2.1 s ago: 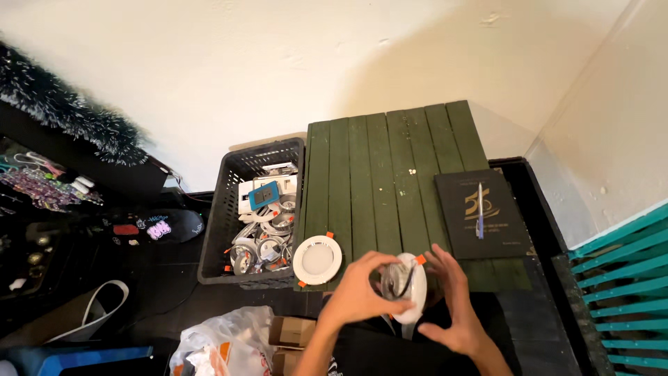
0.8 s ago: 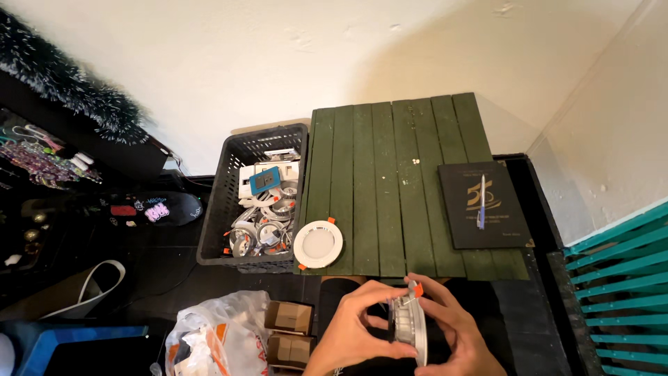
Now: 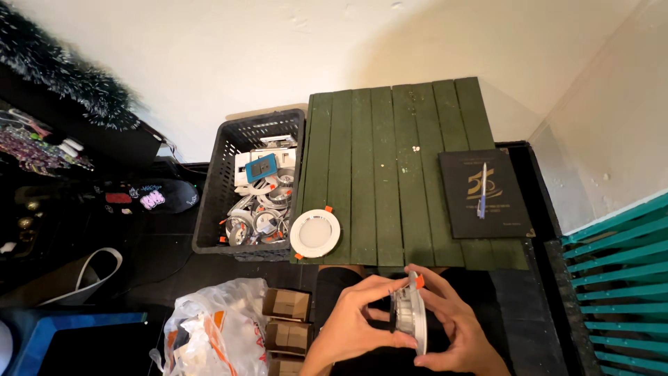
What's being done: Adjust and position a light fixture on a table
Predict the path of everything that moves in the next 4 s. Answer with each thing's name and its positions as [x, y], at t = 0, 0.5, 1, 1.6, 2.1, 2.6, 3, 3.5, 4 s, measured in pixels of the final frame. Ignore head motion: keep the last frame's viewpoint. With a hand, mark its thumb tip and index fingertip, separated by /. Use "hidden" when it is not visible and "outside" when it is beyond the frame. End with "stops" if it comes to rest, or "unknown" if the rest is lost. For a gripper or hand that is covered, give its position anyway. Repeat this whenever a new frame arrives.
white round downlight with orange clips: [411, 312] [411, 311] [411, 308] [409, 311] [410, 312] [415, 316] [416, 321] [414, 322] [411, 328]
left hand: [414, 344]/[412, 279] [417, 341]/[413, 280] [419, 336]/[414, 280] [416, 343]/[409, 285] [417, 346]/[408, 286] [412, 327]/[410, 285] [418, 327]/[410, 292] [411, 329]/[403, 291] [410, 338]/[405, 301]
right hand: [413, 360]/[411, 289] [415, 355]/[418, 290] [421, 354]/[416, 284] [417, 355]/[417, 284] [418, 350]/[412, 285] [429, 346]/[415, 282] [432, 337]/[415, 283] [426, 351]/[407, 281] [414, 352]/[399, 283]

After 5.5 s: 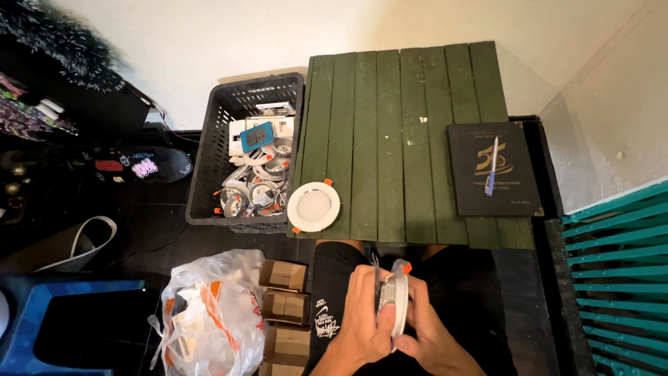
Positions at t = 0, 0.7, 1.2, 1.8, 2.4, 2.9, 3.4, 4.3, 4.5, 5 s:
white round downlight with orange clips: [395, 299] [390, 298] [375, 294] [383, 304] [386, 295] [394, 284] [396, 289] [398, 284] [392, 274] [385, 250]
left hand: [390, 302]/[398, 277] [388, 327]/[384, 271] [354, 314]/[352, 282] [365, 314]/[366, 277] [376, 313]/[377, 267] [403, 304]/[371, 272] [390, 311]/[363, 264] [370, 292]/[368, 287] [363, 280]/[368, 281] [356, 252]/[354, 247]
right hand: [398, 339]/[392, 279] [396, 341]/[392, 263] [395, 368]/[384, 308] [400, 356]/[391, 278] [385, 357]/[392, 304] [415, 317]/[410, 277] [418, 303]/[408, 270] [407, 307]/[410, 275] [402, 305]/[405, 267] [408, 257]/[406, 249]

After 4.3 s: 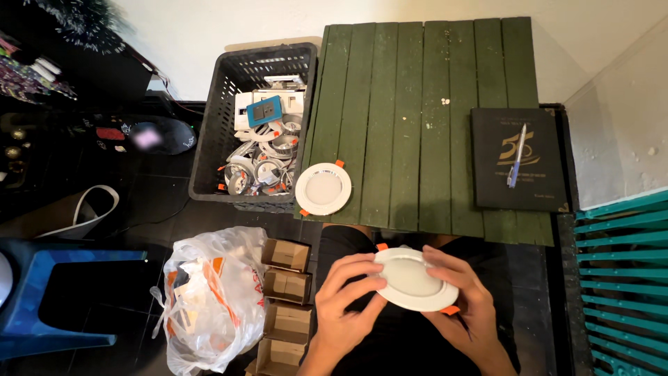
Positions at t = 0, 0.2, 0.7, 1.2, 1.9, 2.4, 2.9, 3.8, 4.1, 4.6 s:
white round downlight with orange clips: [415, 279] [406, 266] [397, 240] [389, 196] [381, 189] stops
open silver downlight housing with LED board: [239, 175] [239, 175] [239, 175] [239, 175] [239, 175] [239, 175] [239, 175] [236, 171] [222, 164] [341, 239]
left hand: [386, 286]/[385, 281] [377, 273]/[383, 274] [368, 241]/[367, 235] [370, 257]/[366, 249] [372, 251]/[370, 244] [375, 253]/[372, 244] [360, 279]/[360, 267] [233, 188]/[232, 186] [215, 168]/[216, 171] [316, 250]/[323, 232]
right hand: [422, 304]/[429, 270] [415, 299]/[420, 259] [421, 248]/[420, 239] [408, 203]/[408, 194] [396, 203]/[398, 189] [402, 211]/[407, 190] [454, 263]/[452, 266] [432, 248]/[435, 272] [432, 247]/[436, 269] [426, 278]/[429, 277]

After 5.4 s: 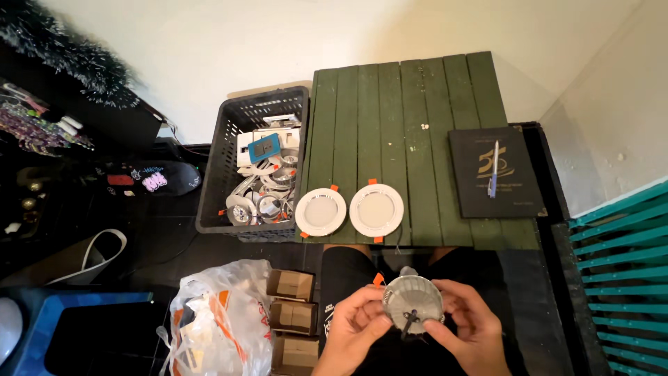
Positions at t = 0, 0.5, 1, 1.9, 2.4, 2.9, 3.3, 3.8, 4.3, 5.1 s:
open silver downlight housing with LED board: [412, 304] [405, 311] [409, 317] [397, 317] [395, 314] [394, 315] [394, 314] [401, 312] [403, 310] [398, 317]
left hand: [388, 313]/[393, 298] [394, 324]/[396, 285] [411, 356]/[396, 286] [408, 357]/[381, 294] [409, 346]/[383, 298] [409, 344]/[382, 298] [410, 339]/[383, 298] [402, 332]/[393, 303] [406, 327]/[395, 301] [412, 349]/[373, 299]
right hand: [426, 322]/[434, 284] [424, 328]/[425, 320] [431, 338]/[422, 340] [424, 343]/[418, 326] [411, 316]/[408, 300] [409, 308]/[401, 297] [403, 307]/[400, 296] [398, 299]/[400, 302] [402, 300]/[399, 300] [408, 330]/[397, 319]

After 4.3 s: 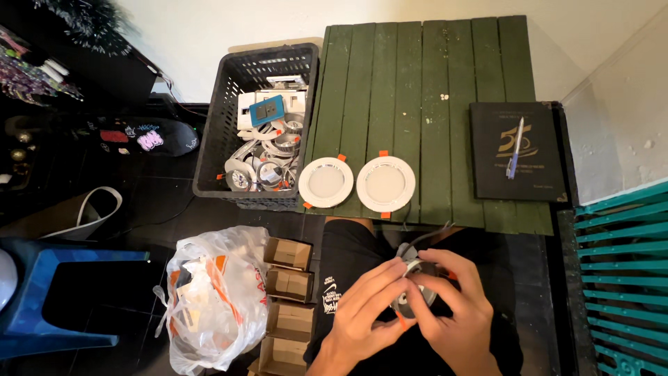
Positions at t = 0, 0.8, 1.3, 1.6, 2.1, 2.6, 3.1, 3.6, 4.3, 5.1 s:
open silver downlight housing with LED board: [414, 289] [408, 296] [408, 296] [412, 298] [412, 300] [408, 299] [400, 298] stops
left hand: [416, 307]/[406, 279] [420, 329]/[383, 276] [421, 328]/[382, 276] [420, 326]/[391, 286] [417, 329]/[387, 282] [417, 329]/[383, 280] [410, 333]/[371, 276] [417, 345]/[365, 279] [409, 326]/[370, 281] [408, 341]/[372, 266]
right hand: [412, 278]/[409, 278] [416, 310]/[405, 297] [413, 312]/[404, 297] [407, 298]/[408, 294] [408, 305]/[404, 295] [411, 335]/[410, 273] [406, 334]/[417, 299] [413, 367]/[412, 317] [402, 359]/[399, 317] [413, 347]/[425, 305]

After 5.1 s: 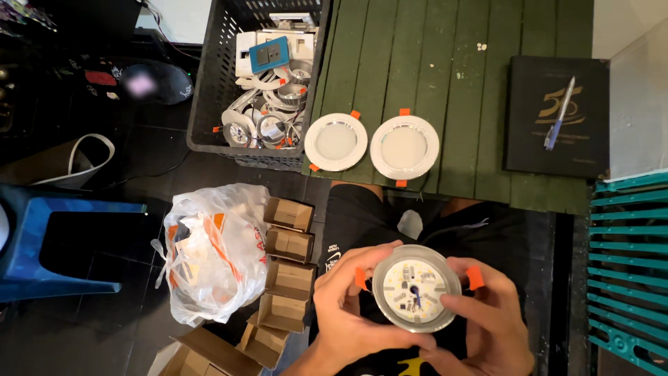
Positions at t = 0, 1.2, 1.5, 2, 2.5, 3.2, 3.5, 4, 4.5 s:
open silver downlight housing with LED board: [415, 289] [421, 281] [423, 281] [421, 262] [408, 292] [407, 296] [407, 299] [415, 302] [415, 302]
left hand: [430, 341]/[391, 250] [430, 312]/[396, 277] [431, 313]/[399, 284] [407, 333]/[399, 227] [377, 318]/[407, 242] [367, 303]/[413, 244] [376, 304]/[416, 247] [388, 314]/[427, 252] [381, 286]/[435, 255]
right hand: [429, 340]/[447, 296] [449, 318]/[482, 299] [444, 290]/[470, 266] [439, 302]/[439, 295] [433, 341]/[425, 329] [402, 354]/[422, 331] [428, 310]/[436, 289] [419, 308]/[434, 297] [430, 307]/[437, 295]

